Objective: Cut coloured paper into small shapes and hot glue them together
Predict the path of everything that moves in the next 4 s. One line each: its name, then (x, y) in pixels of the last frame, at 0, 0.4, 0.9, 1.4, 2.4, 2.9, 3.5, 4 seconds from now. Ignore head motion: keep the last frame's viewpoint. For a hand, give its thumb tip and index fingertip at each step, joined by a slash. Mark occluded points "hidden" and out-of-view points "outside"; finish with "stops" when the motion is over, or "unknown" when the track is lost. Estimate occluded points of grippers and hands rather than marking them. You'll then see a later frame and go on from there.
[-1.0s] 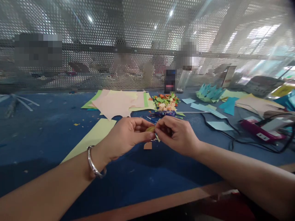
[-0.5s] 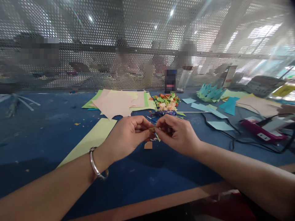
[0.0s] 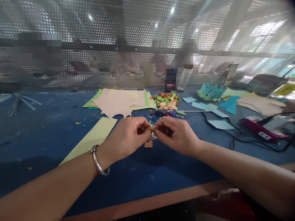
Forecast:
small folded yellow paper piece: (151, 129) (153, 129) (154, 130) (152, 129) (153, 124) stops
left hand: (152, 132)/(150, 135) (155, 134)/(153, 136) (147, 130)/(144, 132) (153, 132)/(154, 130) (157, 122)/(157, 121) (163, 129)/(159, 121) (160, 129)/(159, 124) (156, 129)/(156, 125)
right hand: (157, 131)/(158, 133) (160, 134)/(160, 135) (160, 134)/(160, 135) (160, 133)/(161, 135) (158, 128)/(159, 130) (158, 126)/(160, 127) stops

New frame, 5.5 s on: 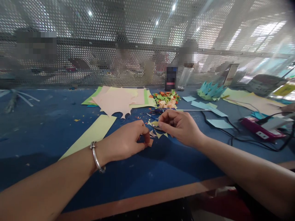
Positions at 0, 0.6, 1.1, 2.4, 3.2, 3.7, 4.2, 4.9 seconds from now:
small folded pink paper piece: (150, 142) (153, 126) (151, 127) (152, 129) (153, 122) (152, 122) stops
left hand: (147, 143)/(149, 144) (154, 132)/(152, 129) (153, 127)/(148, 122) (157, 124)/(150, 121) (157, 125)/(148, 120) (155, 124)/(149, 120) (158, 126)/(143, 118) (155, 124)/(143, 117)

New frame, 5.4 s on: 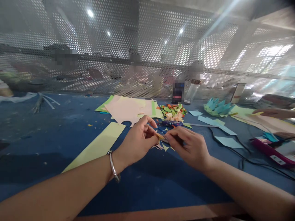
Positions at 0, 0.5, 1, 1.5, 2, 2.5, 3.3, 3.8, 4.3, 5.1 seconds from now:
small folded yellow paper piece: (161, 138) (163, 140) (165, 140) (148, 122) (147, 121) (146, 119) (149, 121) stops
small folded pink paper piece: (160, 136) (163, 137) (167, 134) (147, 118) (147, 116) (146, 115) (149, 116) stops
blue hot glue gun: (172, 124) (172, 124) (172, 124) (172, 124) (175, 126) (180, 121) (202, 100) (213, 94) (191, 112) (181, 121)
left hand: (161, 138)/(156, 128) (165, 140)/(160, 130) (168, 140)/(164, 138) (150, 123)/(147, 121) (149, 121)/(145, 120) (148, 119)/(145, 119) (151, 121)/(146, 120) (151, 121)/(147, 121) (151, 120)/(146, 120) (152, 122)/(148, 122)
right hand: (168, 137)/(167, 141) (169, 135)/(170, 139) (168, 138)/(170, 133) (177, 127)/(178, 128) (177, 129)/(185, 131) (181, 125)/(184, 127) (201, 105)/(197, 112) (211, 103)/(198, 109) (183, 126)/(185, 130) (178, 132)/(178, 135)

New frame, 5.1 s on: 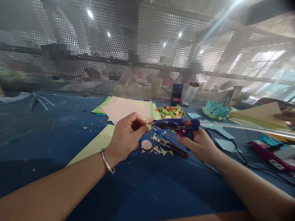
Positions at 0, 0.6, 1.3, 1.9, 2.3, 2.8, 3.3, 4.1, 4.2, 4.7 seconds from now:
small folded yellow paper piece: (149, 126) (148, 125) (147, 122) (149, 129) (154, 138) (157, 139) hidden hidden hidden hidden
small folded pink paper piece: (149, 120) (149, 121) (147, 117) (149, 124) (155, 134) (155, 137) (160, 139) stops
blue hot glue gun: (181, 126) (181, 126) (182, 122) (175, 126) stops
left hand: (150, 126)/(146, 126) (150, 126)/(146, 126) (147, 123)/(143, 123) (151, 128)/(147, 125) (159, 137)/(154, 135) (161, 142)/(159, 137) (161, 140)/(160, 139) (165, 142)/(159, 146) (165, 142)/(159, 146) (163, 139)/(162, 140)
right hand: (177, 137)/(177, 140) (177, 137)/(175, 139) (175, 134)/(181, 139) (175, 130)/(185, 138) (165, 139)/(164, 133) (163, 144)/(160, 144) (164, 143)/(161, 143) (164, 143)/(162, 144) (164, 143)/(164, 146) (166, 141)/(167, 145)

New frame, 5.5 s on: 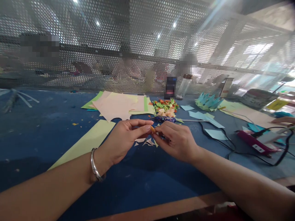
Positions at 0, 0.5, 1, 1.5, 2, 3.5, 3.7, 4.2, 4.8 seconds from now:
left hand: (155, 127)/(155, 124) (155, 128)/(155, 124) (155, 128)/(155, 123) (155, 129)/(151, 121) (154, 127)/(154, 125) (157, 134)/(154, 123) (156, 134)/(154, 122) (155, 131)/(152, 121) (153, 130)/(151, 121)
right hand: (155, 135)/(155, 135) (154, 135)/(154, 135) (155, 134)/(155, 134) (155, 134)/(155, 132) (156, 133)/(155, 132) (159, 130)/(158, 134) stops

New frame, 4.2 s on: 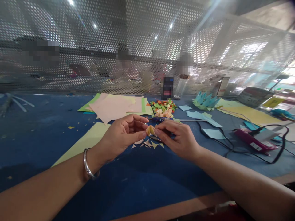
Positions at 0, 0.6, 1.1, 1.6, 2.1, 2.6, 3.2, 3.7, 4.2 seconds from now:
small folded pink paper piece: (148, 130) (147, 131) (149, 136) (141, 123) (135, 117) (135, 116) (136, 118) (138, 119) (137, 121)
blue hot glue gun: (161, 120) (161, 120) (161, 120) (167, 123) (170, 119) (182, 97) (197, 85) (212, 84) (205, 90)
left hand: (151, 133)/(148, 123) (149, 132)/(147, 123) (149, 135)/(147, 118) (140, 123)/(133, 107) (134, 119)/(130, 113) (134, 118)/(128, 113) (136, 118)/(131, 117) (137, 118)/(134, 119) (137, 119)/(133, 120)
right hand: (156, 131)/(154, 134) (155, 132)/(154, 135) (157, 132)/(157, 137) (173, 123)/(179, 127) (169, 122)/(174, 123) (187, 102)/(188, 105) (201, 93)/(198, 96) (203, 95)/(202, 99) (198, 97)/(198, 101)

